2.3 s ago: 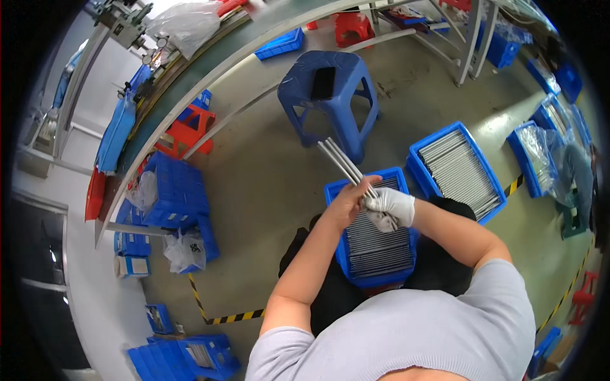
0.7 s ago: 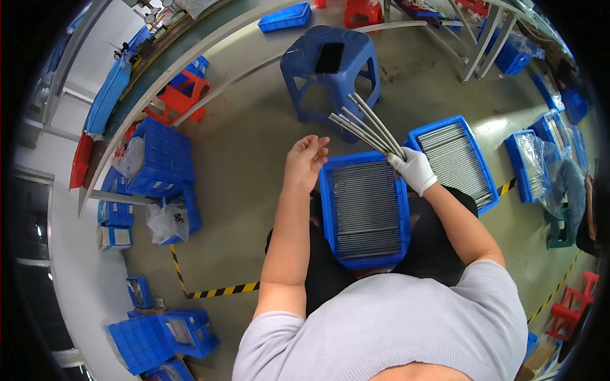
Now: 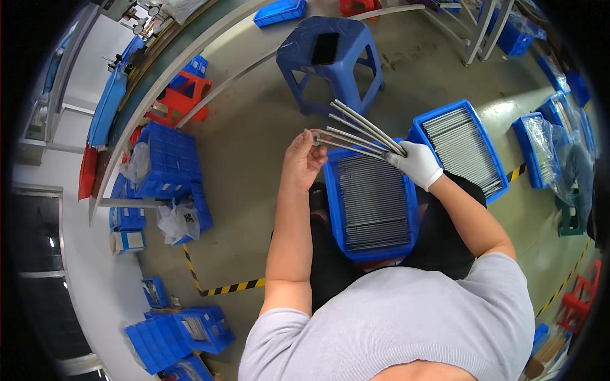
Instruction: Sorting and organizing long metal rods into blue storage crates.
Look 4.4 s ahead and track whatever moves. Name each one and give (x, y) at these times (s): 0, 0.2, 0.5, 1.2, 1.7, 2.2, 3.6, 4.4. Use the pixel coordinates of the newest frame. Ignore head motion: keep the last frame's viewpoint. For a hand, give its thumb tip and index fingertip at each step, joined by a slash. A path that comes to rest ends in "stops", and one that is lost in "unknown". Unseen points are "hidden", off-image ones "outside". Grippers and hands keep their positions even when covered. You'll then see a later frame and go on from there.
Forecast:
bundle of long metal rods: (368, 137) (365, 139) (366, 138) (363, 138) (365, 142) (361, 147) stops
small metal ring gauge: (314, 139) (315, 143) (316, 145) (317, 145) (314, 145) (312, 145) (318, 147) (322, 150)
left hand: (305, 130)/(318, 133) (312, 133)/(319, 133) (314, 137)/(315, 133) (315, 142)/(321, 139) (290, 136)/(298, 136) (312, 143)/(316, 140) (317, 143)/(322, 142) (324, 149)/(324, 143)

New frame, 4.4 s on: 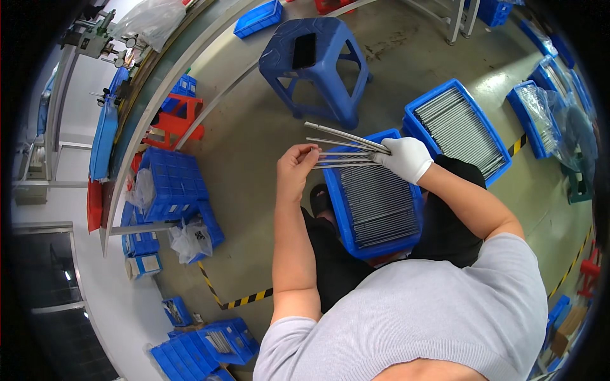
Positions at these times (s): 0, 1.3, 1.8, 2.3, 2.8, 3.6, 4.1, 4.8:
bundle of long metal rods: (354, 150) (349, 162) (350, 173) (350, 175) (354, 178) (354, 177) (353, 173) (365, 158)
small metal ring gauge: (315, 153) (311, 155) (299, 148) (305, 152) (305, 152) (305, 153) (309, 151) (317, 132)
left hand: (316, 152)/(316, 147) (309, 150)/(311, 148) (295, 145)/(304, 147) (304, 153)/(307, 145) (289, 146)/(295, 142) (307, 153)/(310, 146) (311, 152)/(312, 144) (307, 125)/(323, 125)
right hand: (374, 157)/(388, 158) (368, 164)/(376, 166) (368, 165)/(380, 183) (369, 167)/(384, 189) (370, 173)/(383, 188) (370, 172)/(386, 186) (370, 176)/(384, 177) (389, 173)/(389, 159)

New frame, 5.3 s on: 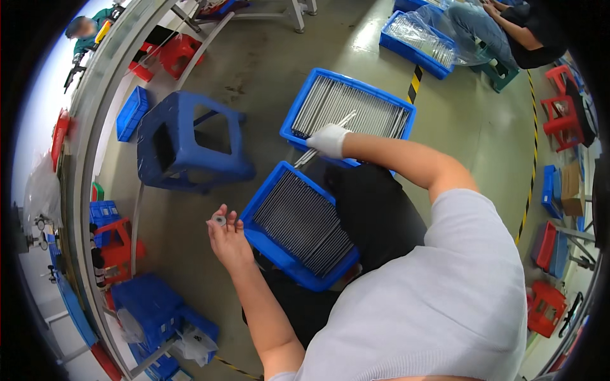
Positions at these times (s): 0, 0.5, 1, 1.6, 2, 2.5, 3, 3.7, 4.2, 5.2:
bundle of long metal rods: (326, 139) (380, 136) (388, 138) hidden hidden hidden hidden hidden hidden hidden
small metal ring gauge: (219, 220) (225, 220) (221, 223) (220, 225) (219, 227) (218, 230) (212, 230) (201, 243) (199, 248) (196, 259)
right hand: (320, 151)/(318, 146) (377, 136)/(376, 136) (386, 138)/(383, 134) (396, 140)/(395, 139) (392, 137)/(390, 133) (393, 140)/(393, 140) (399, 129)/(400, 129) (299, 189)/(297, 185) (331, 241)/(327, 238) (320, 270)/(321, 268)

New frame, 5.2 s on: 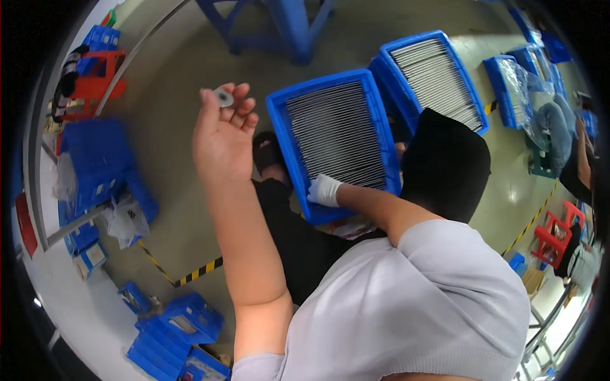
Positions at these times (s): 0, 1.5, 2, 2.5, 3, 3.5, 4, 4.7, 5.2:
bundle of long metal rods: hidden (344, 183) (333, 166) (336, 156) (334, 149) (365, 119) (376, 97) (366, 132) (342, 37)
small metal ring gauge: (223, 97) (247, 82) (248, 76) (254, 74) (251, 75) (239, 75) (234, 71) (237, 77) (224, 84)
left hand: (204, 92)/(229, 89) (232, 70)/(254, 74) (233, 66)/(257, 68) (239, 63)/(261, 65) (235, 65)/(257, 68) (223, 65)/(244, 68) (218, 59)/(238, 61) (218, 67)/(237, 69) (207, 76)/(226, 73)
right hand: (316, 199)/(317, 197) (346, 185)/(344, 183) (331, 166)/(332, 166) (339, 151)/(340, 152) (336, 155)/(341, 151) (357, 124)/(360, 121) (375, 116)/(379, 112) (375, 134)/(381, 130) (371, 71)/(372, 72)

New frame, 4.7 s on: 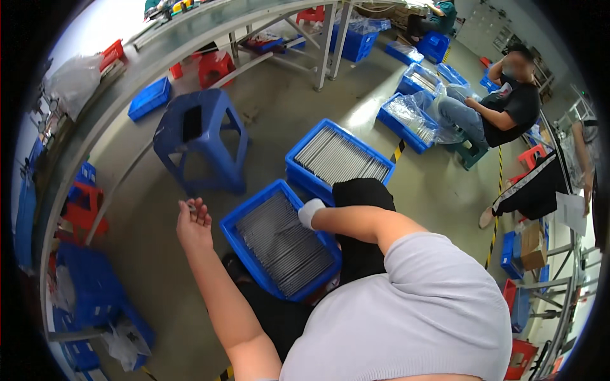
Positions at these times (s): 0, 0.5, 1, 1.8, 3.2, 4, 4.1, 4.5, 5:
bundle of long metal rods: (297, 225) (243, 164) (240, 180) (243, 183) (240, 193) (240, 197) (245, 191) (245, 208) (245, 211)
small metal ring gauge: (192, 207) (185, 212) (197, 198) (205, 206) (203, 212) (211, 213) (208, 212) (199, 206) (200, 213)
left hand: (179, 201)/(190, 201) (174, 207)/(185, 205) (190, 199)/(200, 196) (201, 201)/(204, 198) (197, 205)/(203, 206) (207, 209)/(207, 206) (185, 212)/(188, 211) (193, 207)/(199, 203) (212, 214)/(209, 206)
right hand: (304, 223)/(308, 219) (265, 178)/(270, 178) (264, 188)/(271, 186) (267, 188)/(276, 184) (266, 193)/(276, 188) (265, 196)/(276, 191) (268, 194)/(276, 193) (264, 204)/(270, 211) (265, 209)/(269, 216)

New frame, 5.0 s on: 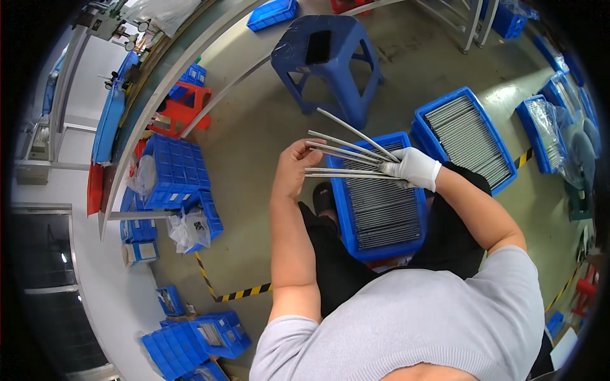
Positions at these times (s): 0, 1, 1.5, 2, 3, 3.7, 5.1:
bundle of long metal rods: (357, 158) (357, 159) (356, 160) (354, 163) (355, 164) (354, 166) (360, 183)
small metal ring gauge: (308, 145) (306, 145) (307, 147) (316, 153) (304, 145) (317, 154) (322, 155)
left hand: (321, 150)/(320, 140) (311, 148)/(312, 138) (314, 155)/(313, 138) (322, 161)/(321, 147) (306, 146)/(310, 141) (319, 156)/(321, 146) (320, 157)/(323, 148)
right hand: (378, 166)/(380, 173) (379, 163)/(385, 171) (378, 167)/(384, 173) (376, 170)/(380, 175) (377, 171)/(389, 175) (377, 174)/(388, 171) (379, 188)/(386, 184)

